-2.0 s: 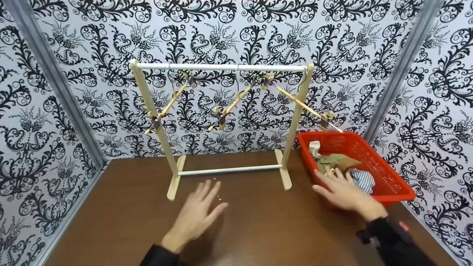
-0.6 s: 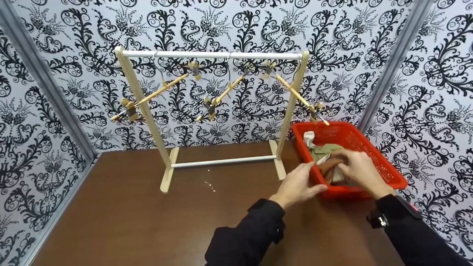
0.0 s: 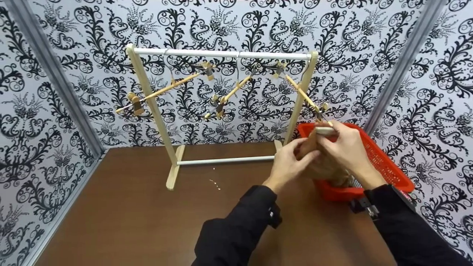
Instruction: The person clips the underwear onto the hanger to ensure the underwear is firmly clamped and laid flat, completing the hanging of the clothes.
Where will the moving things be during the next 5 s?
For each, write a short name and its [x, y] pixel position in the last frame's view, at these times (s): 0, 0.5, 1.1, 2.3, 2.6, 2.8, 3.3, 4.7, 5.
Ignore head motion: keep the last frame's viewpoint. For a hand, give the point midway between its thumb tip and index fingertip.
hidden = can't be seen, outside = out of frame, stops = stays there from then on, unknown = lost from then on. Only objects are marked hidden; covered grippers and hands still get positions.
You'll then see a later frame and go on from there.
brown boxer shorts with a cream waistband: [321, 163] [297, 170] [287, 174] [234, 200] [238, 206] [240, 207] [245, 207] [237, 205] [236, 206]
left hand: [316, 148] [291, 148] [280, 152] [193, 165] [204, 184] [205, 194] [201, 198] [218, 211] [226, 204]
right hand: [318, 134] [296, 146] [280, 157] [274, 187] [272, 184] [276, 183] [283, 176] [265, 211] [256, 199]

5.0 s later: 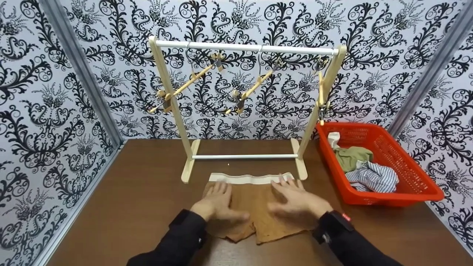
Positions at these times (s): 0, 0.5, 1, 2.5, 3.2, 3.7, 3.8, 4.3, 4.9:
brown boxer shorts with a cream waistband: [253, 205] [253, 207] [255, 206] [253, 219] [246, 218] stops
left hand: [240, 200] [255, 208] [248, 213] [242, 212] [180, 128] [172, 107] [171, 107] [170, 106] [170, 119]
right hand: [271, 197] [255, 207] [267, 220] [268, 209] [243, 140] [203, 99] [198, 95] [193, 89] [182, 91]

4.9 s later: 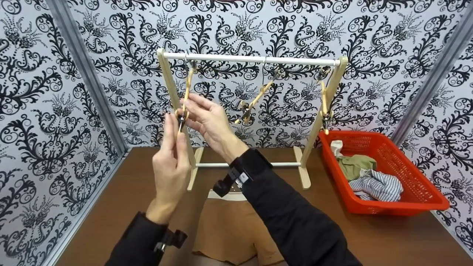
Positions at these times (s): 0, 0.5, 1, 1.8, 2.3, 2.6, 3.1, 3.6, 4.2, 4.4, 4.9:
wooden clip hanger: [187, 95] [187, 106] [200, 131] [246, 171] [250, 194] [250, 199] [248, 201] [251, 192] [257, 179] stops
left hand: [177, 128] [189, 151] [180, 158] [202, 160] [209, 163] [213, 169] [210, 173] [210, 171] [215, 172] [215, 173] [217, 177]
right hand: [187, 101] [189, 120] [208, 149] [259, 189] [264, 209] [267, 212] [267, 205] [281, 186] [297, 175] [294, 179] [294, 179]

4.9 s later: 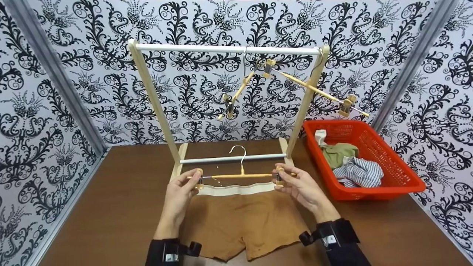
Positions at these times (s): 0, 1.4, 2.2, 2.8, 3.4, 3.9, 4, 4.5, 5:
brown boxer shorts with a cream waistband: [242, 219] [242, 219] [242, 219] [242, 219] [242, 219] [242, 219] [242, 219] [235, 208] [229, 210]
left hand: [202, 174] [210, 177] [210, 173] [212, 175] [212, 182] [203, 181] [203, 182] [205, 186] [205, 186]
right hand: [279, 170] [270, 173] [273, 168] [275, 173] [274, 178] [258, 171] [245, 170] [211, 177] [211, 182]

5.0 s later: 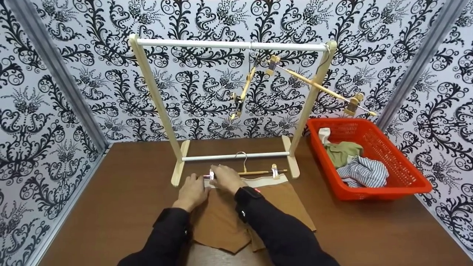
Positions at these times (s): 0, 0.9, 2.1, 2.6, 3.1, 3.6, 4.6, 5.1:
brown boxer shorts with a cream waistband: [234, 214] [237, 214] [237, 214] [236, 214] [236, 213] [236, 213] [240, 212] [244, 212]
left hand: [207, 184] [208, 181] [208, 183] [207, 185] [206, 182] [206, 181] [203, 181] [205, 172]
right hand: [213, 180] [212, 171] [207, 172] [208, 169] [208, 171] [207, 172] [220, 165] [260, 159]

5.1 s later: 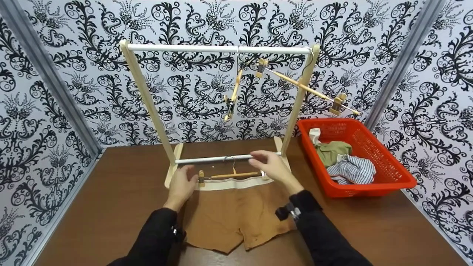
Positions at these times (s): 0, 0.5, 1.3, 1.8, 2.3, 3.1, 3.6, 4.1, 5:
brown boxer shorts with a cream waistband: [236, 212] [240, 211] [249, 209] stops
left hand: [198, 174] [238, 177] [257, 178] [257, 180] [257, 181] [262, 180] [263, 176] [264, 173] [265, 167]
right hand: [251, 160] [276, 173] [271, 183] [270, 182] [270, 182] [268, 184] [272, 180] [270, 178] [270, 173]

